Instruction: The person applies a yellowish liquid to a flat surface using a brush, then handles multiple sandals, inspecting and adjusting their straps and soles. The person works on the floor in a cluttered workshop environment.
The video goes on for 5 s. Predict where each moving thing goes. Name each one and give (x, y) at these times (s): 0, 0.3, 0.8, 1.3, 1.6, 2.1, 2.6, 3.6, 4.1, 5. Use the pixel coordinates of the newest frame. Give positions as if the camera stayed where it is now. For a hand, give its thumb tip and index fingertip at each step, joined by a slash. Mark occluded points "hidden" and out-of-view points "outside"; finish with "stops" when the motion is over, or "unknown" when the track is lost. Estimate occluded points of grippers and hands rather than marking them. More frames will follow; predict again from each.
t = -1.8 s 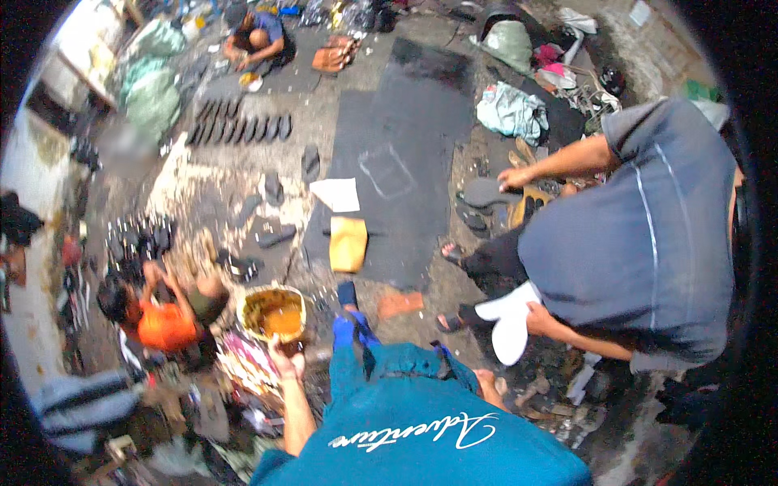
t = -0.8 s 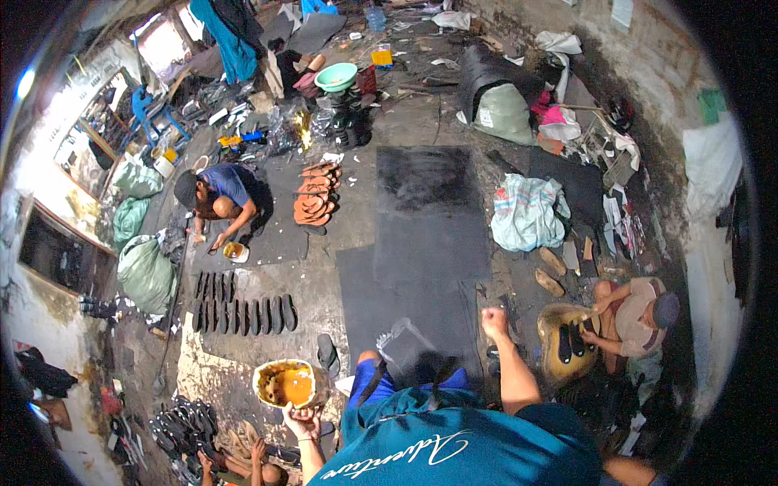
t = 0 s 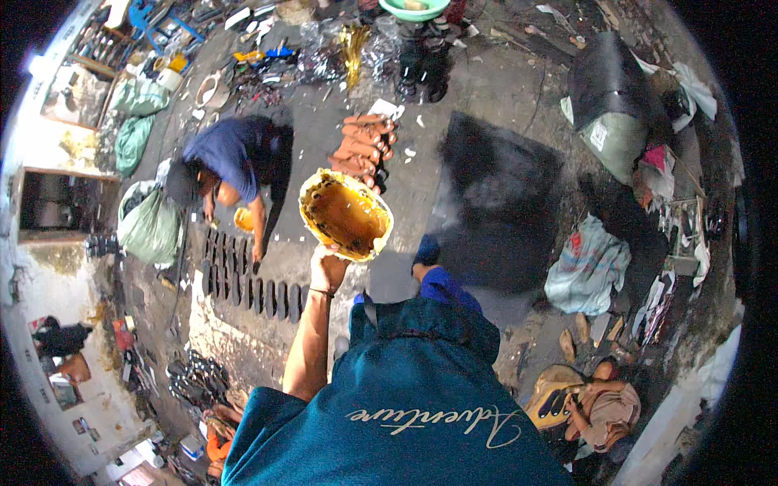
glue-crusted cut plastic tub: (345, 215) (365, 116) (431, 15) outside outside outside outside stops
left hand: (331, 250)/(336, 230) (351, 140)/(358, 130) (415, 18)/(418, 23) outside outside outside outside outside/(471, 5) outside outside
right hand: (489, 355)/(489, 361) (536, 183)/(535, 186) (505, 200)/(502, 210) (580, 27)/(578, 29) (562, 8)/(562, 10) outside outside outside outside outside

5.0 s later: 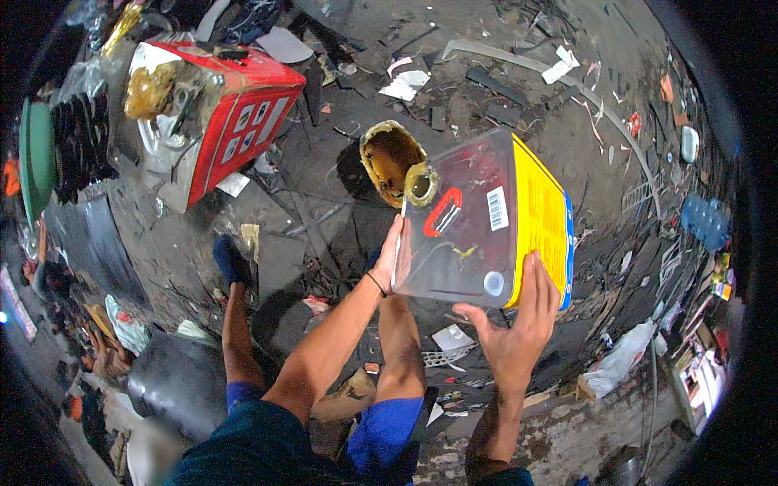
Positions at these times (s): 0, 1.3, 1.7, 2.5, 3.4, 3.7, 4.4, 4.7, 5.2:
yellow and blue metal glue can: (481, 222) (478, 259) (479, 252) (491, 212) (526, 216) (525, 214) (503, 209) stops
small round can cap: (496, 271) (496, 271) (496, 271) (496, 271) (496, 271) (501, 269) (439, 177) (423, 229) (386, 242)
left hand: (397, 218)/(416, 222) (394, 234)/(417, 236) (394, 234)/(419, 239) (416, 227)/(447, 229) (470, 281)/(472, 271) (465, 281)/(470, 270) (412, 179)/(416, 171) (383, 223)/(389, 216) (309, 261)/(306, 244)
right hand: (466, 308)/(536, 258) (411, 348)/(471, 314) (432, 333)/(488, 299) (560, 249)/(562, 215) (568, 195)/(561, 188) (571, 188)/(564, 185) (575, 207)/(568, 198) (574, 209)/(568, 200) (570, 211)/(565, 202)

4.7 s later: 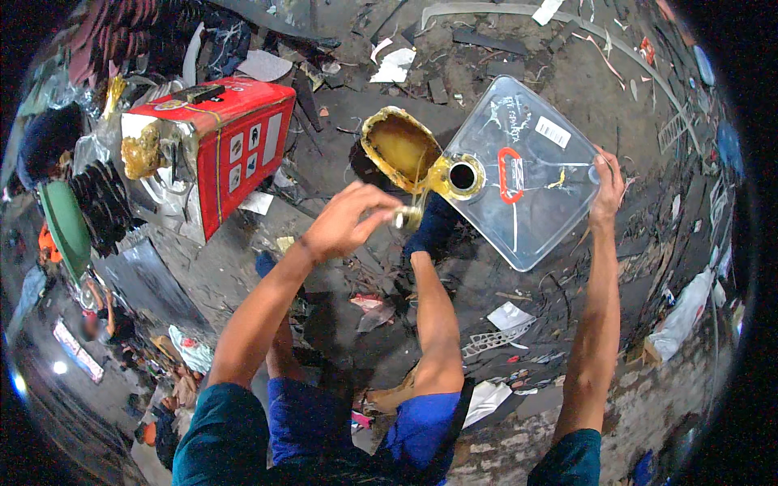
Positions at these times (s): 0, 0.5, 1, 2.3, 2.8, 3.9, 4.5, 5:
glue-crusted cut plastic tub: (399, 148) (399, 148) (399, 148) (177, 370) (163, 411) (165, 402) (137, 380) (131, 373)
yellow and blue metal glue can: (520, 173) (520, 173) (524, 175) (323, 356) hidden hidden hidden hidden
small round can cap: (407, 219) (322, 250) (463, 181) hidden hidden hidden hidden hidden
left hand: (388, 216)/(394, 207) (303, 271)/(299, 256) (470, 209)/(471, 197) (196, 385)/(199, 381) (178, 415)/(178, 415) (171, 406)/(171, 404) (140, 386)/(141, 383) (134, 378)/(134, 376)
right hand: (600, 157)/(592, 148) (596, 160)/(589, 151) (600, 163)/(590, 153) (244, 284)/(256, 268) (168, 262)/(170, 257) (136, 340)/(136, 340) (90, 322)/(90, 320) (102, 331)/(101, 327)

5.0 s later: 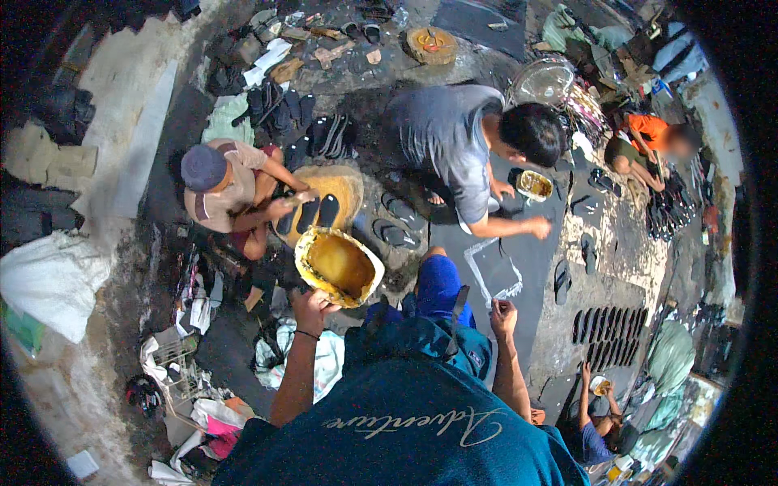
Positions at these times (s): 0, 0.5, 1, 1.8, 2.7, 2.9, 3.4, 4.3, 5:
glue-crusted cut plastic tub: (339, 267) (348, 125) (364, 16) outside outside outside outside outside (473, 0)
left hand: (323, 292)/(328, 291) (318, 176)/(321, 178) (329, 46)/(331, 50) outside outside (457, 6)/(457, 9) (438, 12)/(437, 11) outside/(457, 5) (467, 5)/(468, 9)
right hand: (493, 300)/(495, 306) (440, 157)/(447, 159) (436, 167)/(445, 178) (421, 98)/(434, 106) (465, 30)/(467, 35) (450, 49)/(451, 55) (437, 56)/(438, 61) (493, 38)/(494, 41) (503, 28)/(505, 37)

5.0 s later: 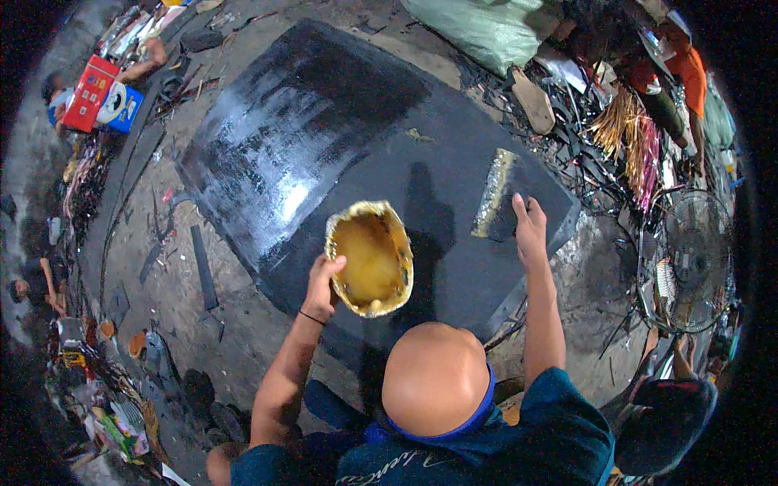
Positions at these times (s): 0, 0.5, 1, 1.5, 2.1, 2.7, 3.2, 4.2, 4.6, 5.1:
glue-crusted cut plastic tub: (368, 259) (335, 152) (322, 128) (267, 147) (175, 331) (207, 357) (218, 350) stops
flat black glue spreader: (500, 196) (502, 216) (483, 187) (351, 155) (348, 193) (543, 215) (614, 204) (503, 160) (438, 99) (384, 97)
left hand: (341, 258)/(346, 250) (317, 170)/(293, 156) (298, 147)/(276, 136) (238, 153)/(248, 136) (158, 352)/(165, 332) (204, 364)/(189, 363) (256, 264)/(249, 256) (364, 268)/(357, 252) (369, 271)/(363, 257) (369, 273)/(362, 259)
right hand: (515, 194)/(520, 198) (509, 220)/(508, 215) (483, 190)/(487, 182) (391, 165)/(371, 138) (365, 173)/(349, 177) (562, 228)/(540, 220) (610, 208)/(616, 204) (512, 155)/(520, 160) (445, 96)/(455, 102) (410, 99)/(389, 99)

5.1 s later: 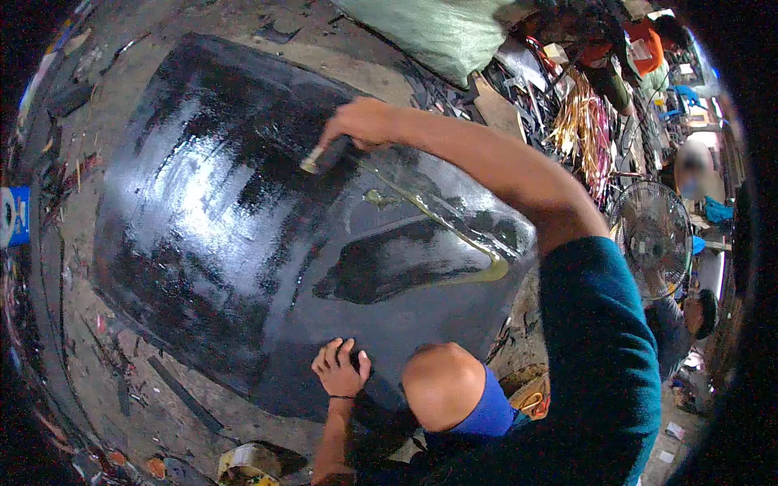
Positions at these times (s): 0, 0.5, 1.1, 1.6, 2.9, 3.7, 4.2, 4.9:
flat black glue spreader: (325, 154) (514, 247) (508, 234) (404, 155) (329, 219) (512, 267) (529, 256) (245, 372)
left hand: (359, 354)/(349, 345) (352, 353)/(340, 341) (345, 351)/(335, 339) (355, 353)/(344, 341) (361, 350)/(350, 340) (353, 351)/(349, 347) (330, 399)/(326, 395) (360, 432)/(358, 428)
right hand: (356, 145)/(327, 148) (539, 251)/(521, 237) (514, 231)/(520, 230) (407, 147)/(415, 144) (336, 225)/(342, 217) (529, 267)/(507, 259) (532, 252)/(537, 242) (253, 364)/(249, 361)

